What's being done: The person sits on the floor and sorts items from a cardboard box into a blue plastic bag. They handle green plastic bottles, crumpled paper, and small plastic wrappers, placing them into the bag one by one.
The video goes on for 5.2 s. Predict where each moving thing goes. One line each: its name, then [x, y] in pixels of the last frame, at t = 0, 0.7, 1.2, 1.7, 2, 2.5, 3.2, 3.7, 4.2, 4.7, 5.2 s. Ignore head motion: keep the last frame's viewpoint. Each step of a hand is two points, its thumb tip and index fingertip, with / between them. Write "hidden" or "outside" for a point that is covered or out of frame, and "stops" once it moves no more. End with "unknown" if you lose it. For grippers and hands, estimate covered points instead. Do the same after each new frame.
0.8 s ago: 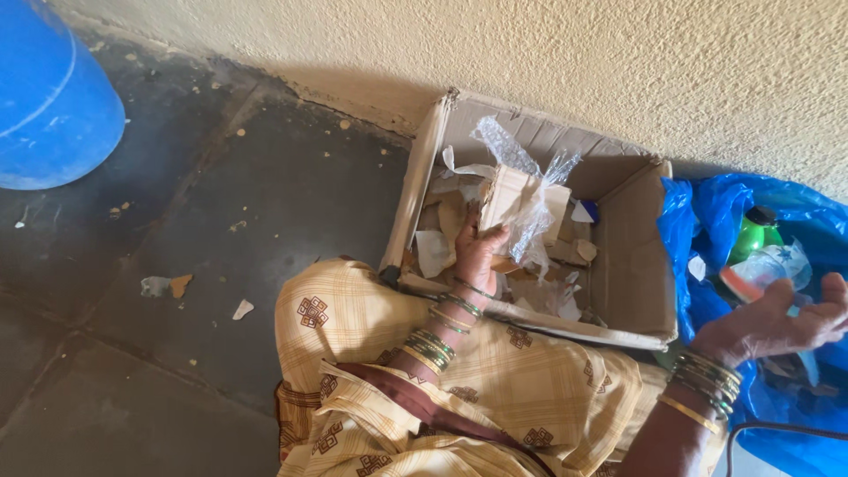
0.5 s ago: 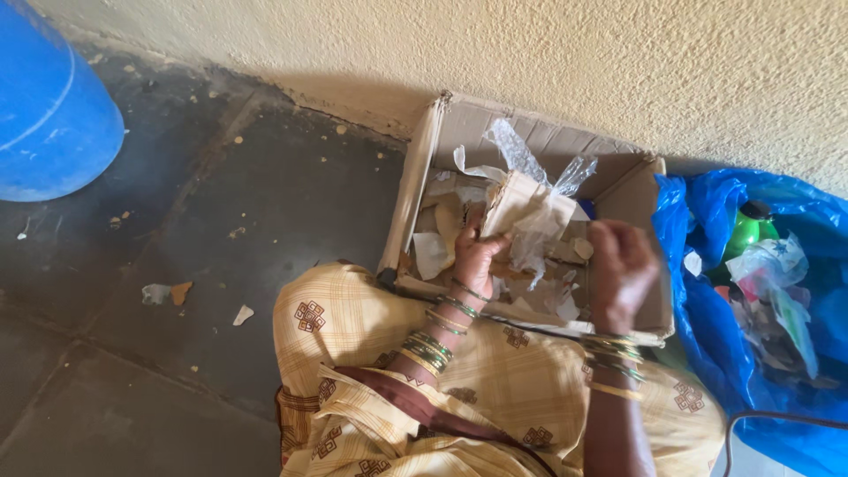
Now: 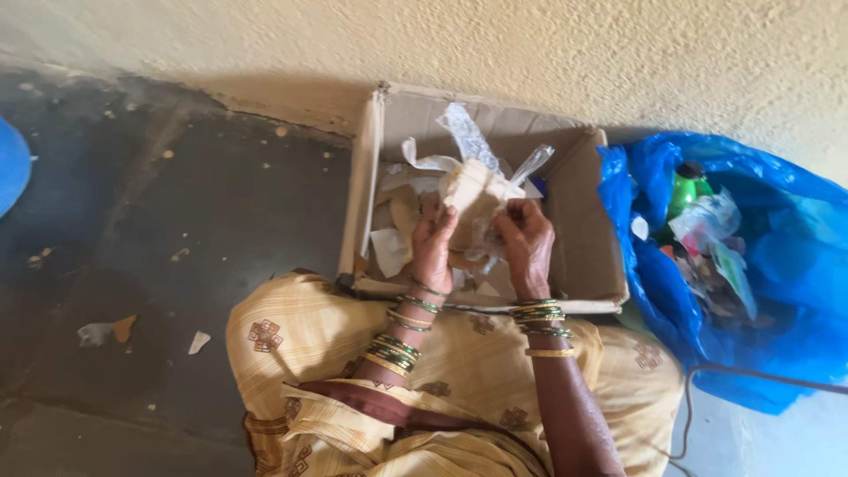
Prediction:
large pale cardboard piece: [474, 196] [498, 210] [498, 210] [495, 208] [530, 199] [760, 227] [717, 255] stops
clear plastic film strip: [504, 199] [780, 258] [685, 335] stops
small brown cardboard scrap: hidden hidden hidden hidden [482, 220] [483, 223] [484, 222] [483, 230] [488, 224] [564, 210] [750, 244]
bunch of white shreds and paper scraps: [465, 139] [476, 140] [486, 134] [461, 177] [460, 185] [456, 196] [457, 196] [467, 200] [461, 192] [451, 190] [442, 188]
left hand: [454, 210]/[449, 191] [455, 208]/[455, 198] [445, 223]/[460, 197] [466, 222]/[464, 194] [464, 219]/[456, 196] [460, 220]/[447, 197] [457, 215]/[448, 193] [461, 220]/[456, 201] [463, 220]/[461, 202] [465, 224]/[455, 202] [458, 224]/[448, 204]
right hand: [501, 214]/[506, 206] [745, 252]/[783, 246] [552, 214]/[555, 209] [528, 226]/[527, 228] [573, 230]/[574, 232] [741, 277]/[740, 266] [550, 246]/[553, 240] [480, 242]/[506, 218] [516, 233]/[518, 230] [581, 237]/[578, 236] [728, 250]/[714, 240]

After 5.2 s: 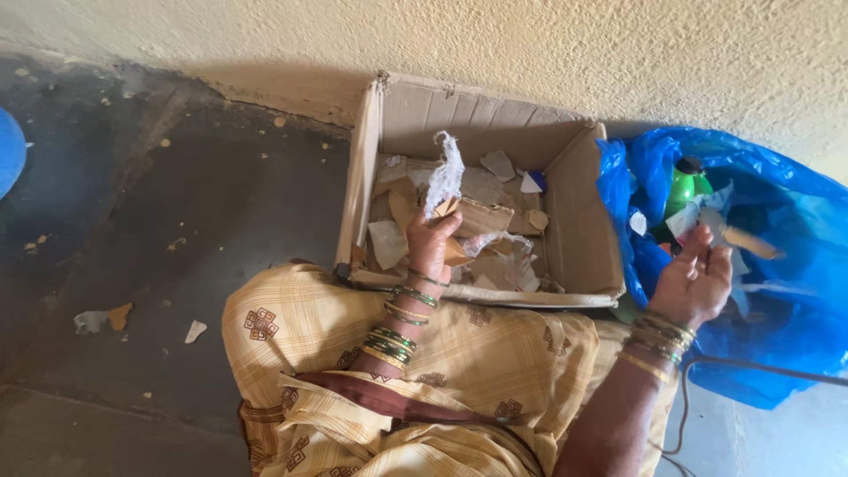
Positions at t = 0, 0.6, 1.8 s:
tan cardboard strip: [484, 219] [488, 219] [723, 281]
left hand: [460, 216]/[450, 196] [463, 211]/[459, 192] [438, 201]/[457, 199]
right hand: [727, 247]/[714, 238] [506, 229]/[507, 223] [604, 246]/[603, 239]

